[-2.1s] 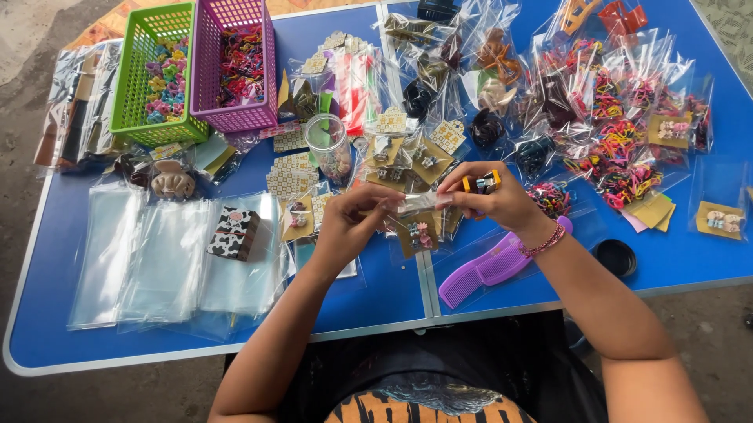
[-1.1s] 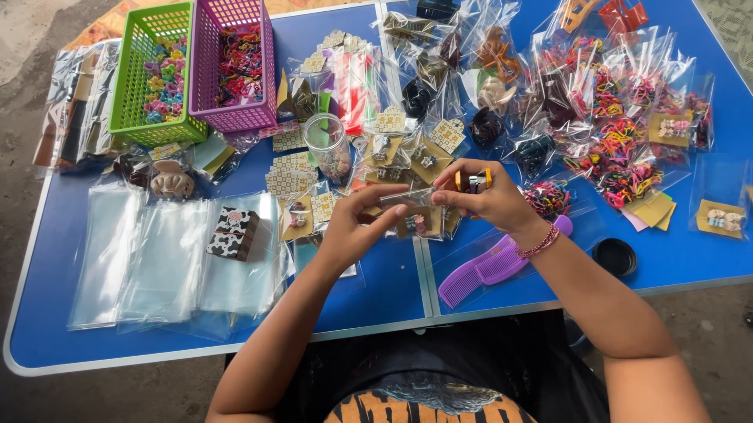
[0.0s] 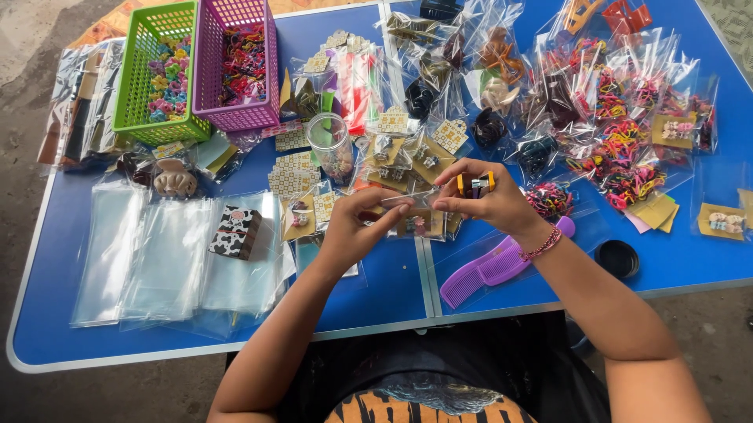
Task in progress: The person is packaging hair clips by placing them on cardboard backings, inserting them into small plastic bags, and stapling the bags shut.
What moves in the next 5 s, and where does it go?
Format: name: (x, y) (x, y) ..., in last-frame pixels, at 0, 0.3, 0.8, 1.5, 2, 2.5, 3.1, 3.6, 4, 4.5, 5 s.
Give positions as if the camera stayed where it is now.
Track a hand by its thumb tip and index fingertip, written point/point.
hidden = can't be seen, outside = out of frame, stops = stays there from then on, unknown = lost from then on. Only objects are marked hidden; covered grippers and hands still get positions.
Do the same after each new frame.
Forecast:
clear bag with hair clips on cardboard: (415, 217) (417, 223) (418, 225) (305, 150) (269, 115) (263, 119) (254, 116) (293, 89) (295, 83) stops
small yellow stapler: (475, 184) (475, 184) (477, 182) (488, 175) (475, 187) (473, 189) (470, 190) stops
left hand: (413, 208)/(412, 200) (411, 209)/(412, 201) (408, 209)/(415, 208) (262, 162)/(273, 145) (286, 185)/(268, 121) (281, 178)/(262, 114) (270, 170)/(250, 111) (291, 148)/(294, 92) (291, 144)/(308, 93) (292, 142)/(306, 90) (282, 128)/(303, 86)
right hand: (436, 209)/(435, 182) (437, 208)/(435, 181) (437, 208)/(437, 181) (448, 191)/(447, 177) (436, 200)/(435, 184) (434, 202)/(432, 187) (432, 203)/(430, 188) stops

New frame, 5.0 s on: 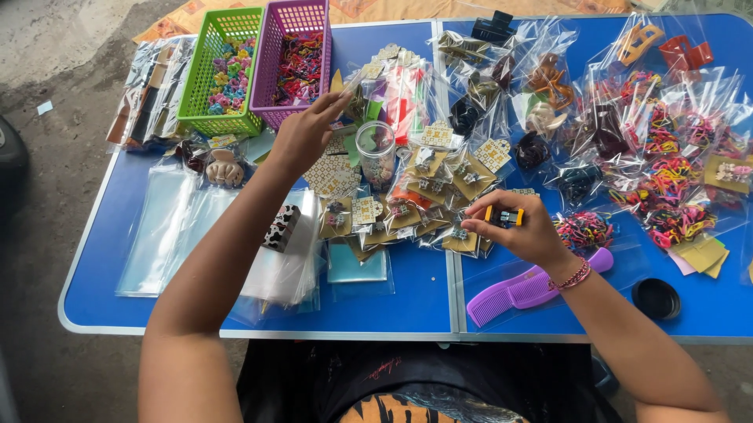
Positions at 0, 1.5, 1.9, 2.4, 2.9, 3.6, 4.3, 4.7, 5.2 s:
clear bag with hair clips on cardboard: (349, 92) (327, 52) (313, 53) (325, 74) (311, 63) (244, 45) (221, 67) (387, 153) (446, 171)
small yellow stapler: (505, 216) (503, 218) (501, 220) (503, 220) (485, 172) (350, 64) (381, 68) (463, 206) (497, 221)
gold patterned label card: hidden (343, 118) (330, 116) (334, 120) (326, 115) (272, 93) (259, 122) (403, 205) (454, 216)
gold patterned label card: hidden hidden hidden hidden hidden (301, 97) (334, 136) stops
left hand: (326, 133)/(352, 95) (326, 126)/(295, 59) (317, 120)/(291, 58) (320, 123)/(315, 65) (318, 124)/(293, 57) (260, 99)/(207, 44) (247, 134)/(184, 80) (388, 210)/(354, 149) (441, 216)/(417, 160)
right hand: (465, 226)/(465, 211) (466, 230)/(466, 215) (464, 230)/(464, 216) (465, 230)/(465, 215) (437, 184)/(439, 169) (324, 95)/(323, 85) (363, 99)/(363, 89) (416, 230)/(427, 202) (448, 224)/(461, 213)

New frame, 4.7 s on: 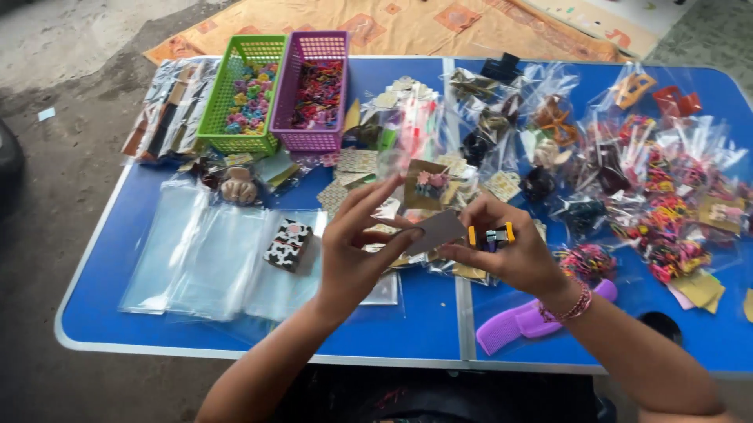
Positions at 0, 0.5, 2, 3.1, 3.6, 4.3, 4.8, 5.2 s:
clear bag with hair clips on cardboard: (425, 182) (475, 201) (466, 199) (472, 256) (473, 260) stops
small yellow stapler: (491, 235) (518, 251) (516, 245) (566, 224) (544, 232) (532, 231) stops
gold patterned label card: (434, 231) (479, 244) (466, 241) (508, 206) (485, 224) (476, 233) stops
left hand: (421, 237)/(395, 177) (468, 244)/(448, 189) (458, 245)/(438, 193) (461, 246)/(475, 236) (462, 252)/(477, 243) (458, 246)/(460, 229) stops
right hand: (443, 256)/(455, 230) (470, 251)/(483, 242) (470, 245)/(475, 240) (519, 211)/(530, 198) (498, 223)/(504, 210) (490, 232)/(492, 216) (489, 234)/(492, 218) (485, 235)/(489, 219)

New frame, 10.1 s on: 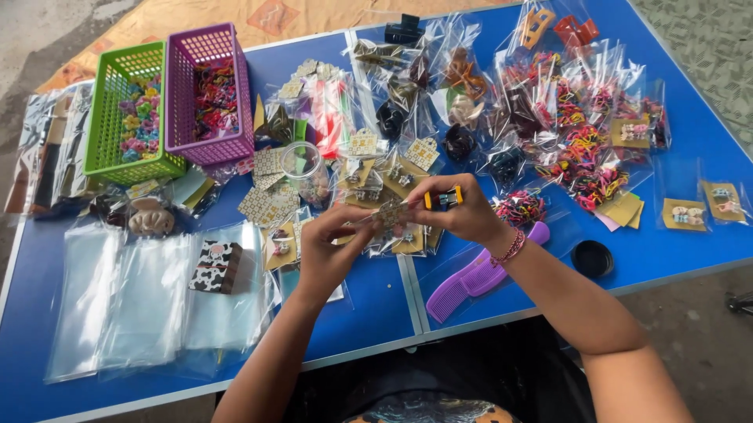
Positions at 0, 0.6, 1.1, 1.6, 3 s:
small yellow stapler: (444, 199) (451, 195) (469, 181) (446, 199) (444, 202)
right hand: (404, 216)/(407, 202) (409, 209)/(412, 200) (423, 190)/(427, 187) (405, 215)/(407, 204) (404, 217)/(406, 207)

